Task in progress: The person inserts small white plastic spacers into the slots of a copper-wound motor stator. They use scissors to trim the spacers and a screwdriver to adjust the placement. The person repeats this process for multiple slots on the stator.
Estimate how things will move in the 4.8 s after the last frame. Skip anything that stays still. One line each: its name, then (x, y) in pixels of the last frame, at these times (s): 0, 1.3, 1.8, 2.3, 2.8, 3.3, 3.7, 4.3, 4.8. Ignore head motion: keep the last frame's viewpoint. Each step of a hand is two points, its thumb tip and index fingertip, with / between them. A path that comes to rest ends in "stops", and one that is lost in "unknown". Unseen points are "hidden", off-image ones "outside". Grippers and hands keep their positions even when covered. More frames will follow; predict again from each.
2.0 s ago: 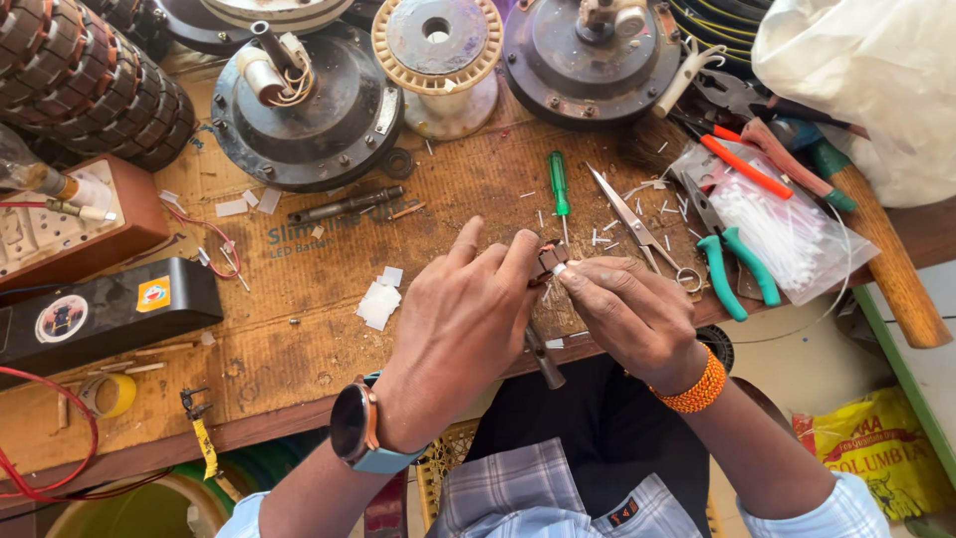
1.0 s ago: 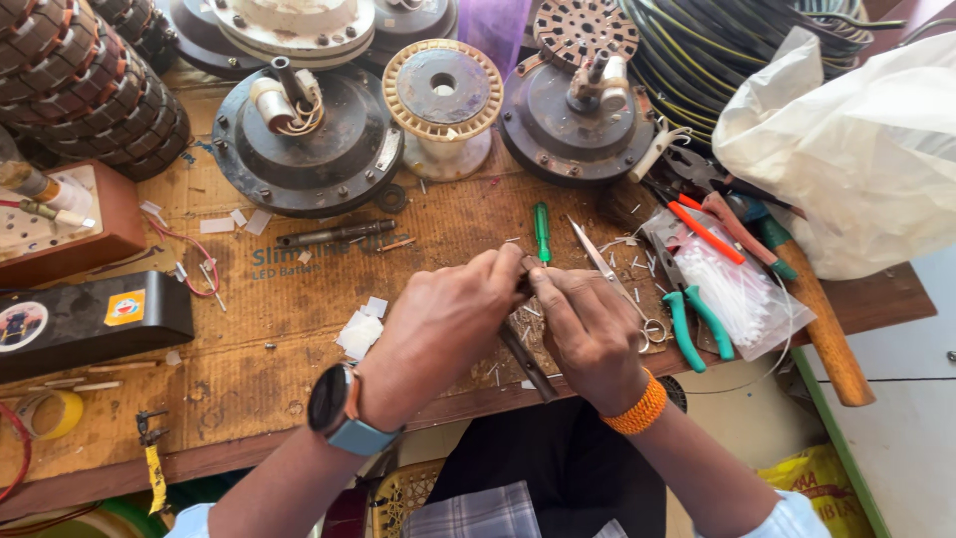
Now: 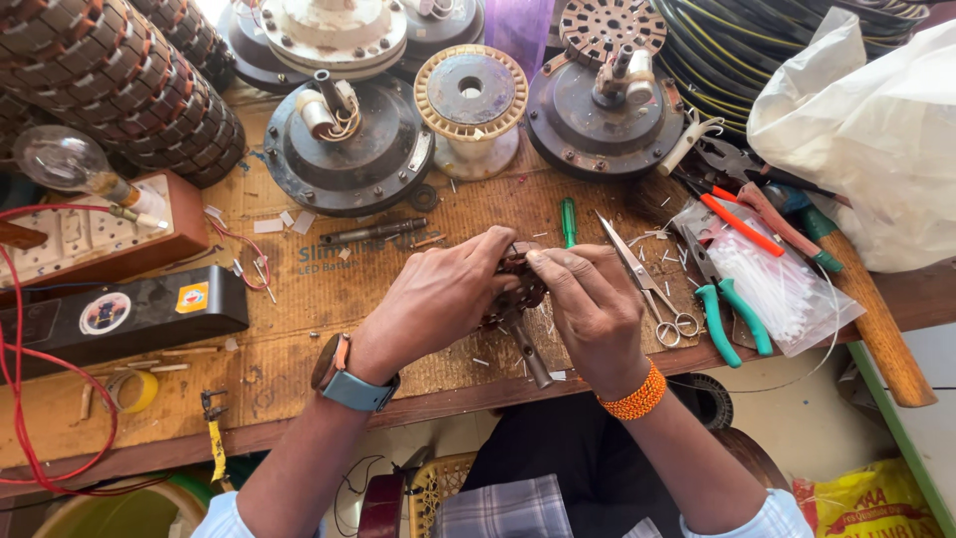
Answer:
copper-wound motor stator: (514, 281) (515, 312) stops
left hand: (511, 283)/(506, 237) (522, 350)/(500, 299) (527, 346)/(499, 303) (522, 351)/(495, 307) (521, 347)/(495, 310) (515, 354)/(485, 313) (516, 353)/(483, 313) (520, 346)/(493, 305) (499, 342)/(501, 310)
right hand: (553, 277)/(534, 249) (517, 349)/(530, 297) (525, 345)/(528, 293) (514, 354)/(520, 297) (516, 345)/(518, 297) (512, 354)/(513, 301) (508, 356)/(511, 301) (517, 355)/(514, 299) (541, 344)/(517, 290)

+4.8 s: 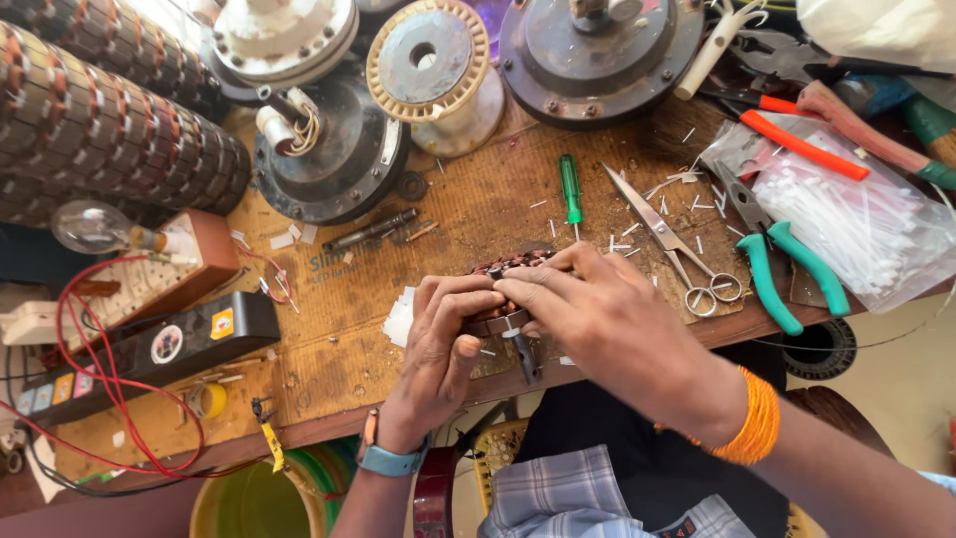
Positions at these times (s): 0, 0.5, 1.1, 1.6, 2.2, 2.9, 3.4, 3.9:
copper-wound motor stator: (505, 294) (483, 299) (494, 289) (498, 291) (504, 292) (511, 290) (515, 291) (514, 283)
small white plastic spacer: (511, 332) (489, 326) hidden hidden (507, 326) hidden hidden hidden
left hand: (481, 339)/(498, 294) (488, 336)/(482, 282) (499, 335)/(486, 287) (515, 335)/(496, 294) (513, 328)/(484, 290) (526, 323)/(506, 287) (536, 328)/(508, 284) (532, 320)/(532, 282)
right hand: (543, 327)/(505, 273) (508, 333)/(481, 267) (514, 330)/(510, 284) (522, 325)/(519, 278) (516, 330)/(520, 277) (529, 318)/(534, 279) (541, 328)/(533, 279) (582, 194)/(602, 161)

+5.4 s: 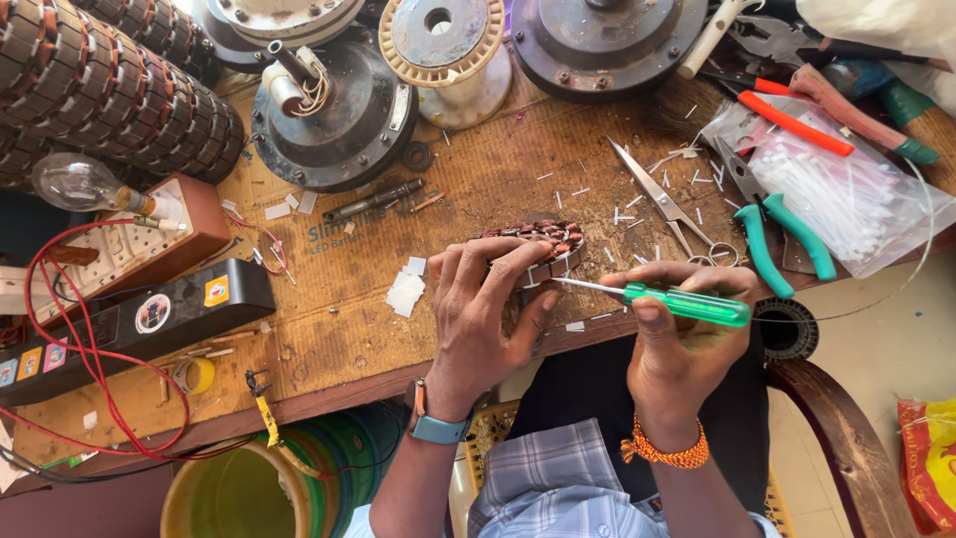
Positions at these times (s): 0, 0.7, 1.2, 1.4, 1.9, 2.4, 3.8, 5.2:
copper-wound motor stator: (530, 254) (528, 252) (531, 252) (535, 254) (528, 250) (525, 248) (540, 250) (558, 244)
green-handled screwdriver: (657, 300) (634, 328) (659, 316) (712, 278) (673, 257) (644, 251) (696, 271) (675, 256)
left hand: (552, 293)/(543, 243) (552, 284)/(542, 240) (568, 285)/(557, 237) (578, 296)/(553, 228) (575, 309)/(559, 230) (555, 315)/(548, 245) (537, 294)/(511, 224) (569, 290)/(580, 236)
right hand: (636, 300)/(683, 286) (595, 316)/(606, 296) (639, 312)/(640, 298) (692, 288)/(683, 270) (639, 260)/(641, 245) (609, 259)/(604, 244) (675, 278)/(675, 251) (612, 266)/(620, 241)

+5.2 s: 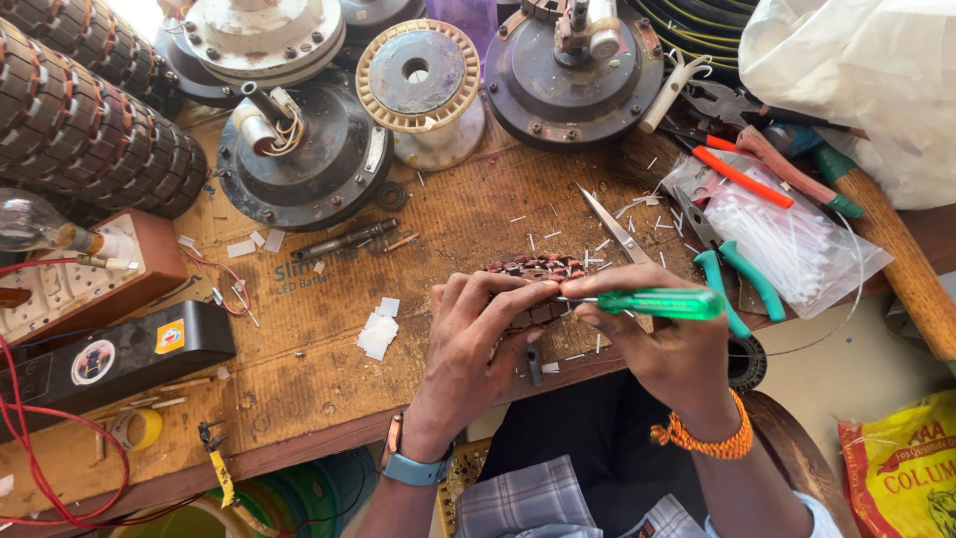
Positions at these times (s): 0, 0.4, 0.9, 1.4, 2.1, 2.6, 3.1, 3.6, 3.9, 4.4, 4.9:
copper-wound motor stator: (530, 287) (537, 286) (542, 284) (545, 283) (547, 289) (551, 284) (550, 277) (522, 298) (532, 297) (523, 291) (488, 306)
green-handled screwdriver: (642, 302) (673, 307) (677, 314) (669, 300) (672, 336) (654, 375) (655, 389) (728, 292) (614, 183) (566, 209) (566, 209)
left hand: (541, 332)/(552, 280) (552, 330)/(572, 278) (556, 330)/(576, 278) (554, 333)/(574, 275) (521, 328)/(554, 272) (524, 331)/(560, 269) (543, 335)/(573, 276) (524, 342)/(517, 270) (524, 341)/(524, 290) (524, 351)/(512, 318) (468, 331)/(442, 277)
right hand: (583, 309)/(590, 285) (608, 306)/(619, 281) (614, 307)/(629, 288) (602, 302)/(616, 272) (614, 327)/(629, 313) (591, 333)/(614, 327) (596, 348)/(620, 343) (657, 277)/(661, 276) (631, 229)/(605, 206) (546, 351)/(519, 272) (597, 335)/(593, 279)

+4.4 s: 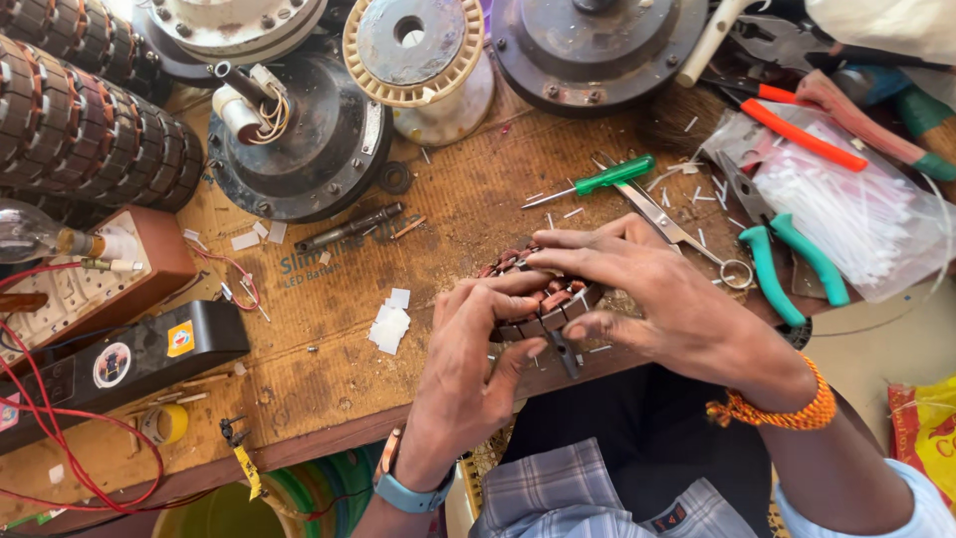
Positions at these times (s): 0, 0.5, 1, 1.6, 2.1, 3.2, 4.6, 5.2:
copper-wound motor stator: (538, 288) (505, 305) stops
steel scissors: (668, 227) (668, 227) (668, 227) (668, 227) (695, 256) (754, 309) (671, 442) (677, 448)
small white plastic spacer: hidden hidden hidden hidden hidden (354, 268) (652, 388) (653, 394)
left hand: (545, 341)/(529, 307) (482, 322)/(451, 264) (407, 283)/(391, 275) (405, 285)/(394, 269) (388, 265)/(380, 254) (355, 265)/(345, 255) (641, 381)/(645, 374) (642, 383)/(646, 383)
right hand: (569, 339)/(537, 253) (626, 319)/(621, 257) (680, 298)/(703, 266) (691, 295)/(703, 254) (701, 309)/(723, 273) (748, 368)/(714, 329) outside/(634, 455) outside/(637, 476)

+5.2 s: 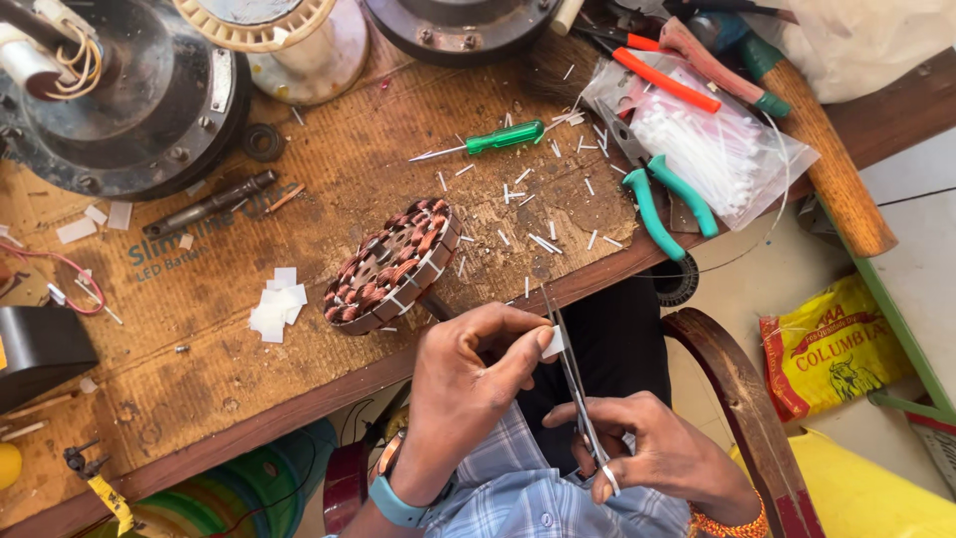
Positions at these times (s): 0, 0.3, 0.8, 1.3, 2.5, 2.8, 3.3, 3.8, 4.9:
steel scissors: (577, 389) (576, 389) (612, 356) (585, 351) (561, 386) (563, 381) (628, 242) (566, 153) (566, 153)
small white plastic spacer: (553, 342) (549, 338) (536, 301) (547, 294) (533, 330) (531, 327) (535, 342) (522, 321) (485, 330)
left hand: (541, 332)/(546, 332) (541, 328)/(545, 331) (522, 303)/(522, 301) (541, 305)/(540, 277) (524, 322)/(526, 322) (523, 316)/(525, 316) (524, 342)/(518, 342) (509, 324)/(503, 318) (479, 327)/(479, 323)
right hand: (588, 501)/(551, 427) (592, 496)/(555, 430) (597, 448)/(573, 396) (581, 445)/(560, 383) (576, 502)/(541, 418) (578, 478)/(567, 450) (640, 293)/(644, 239) (556, 258)/(550, 223) (482, 350)/(497, 333)

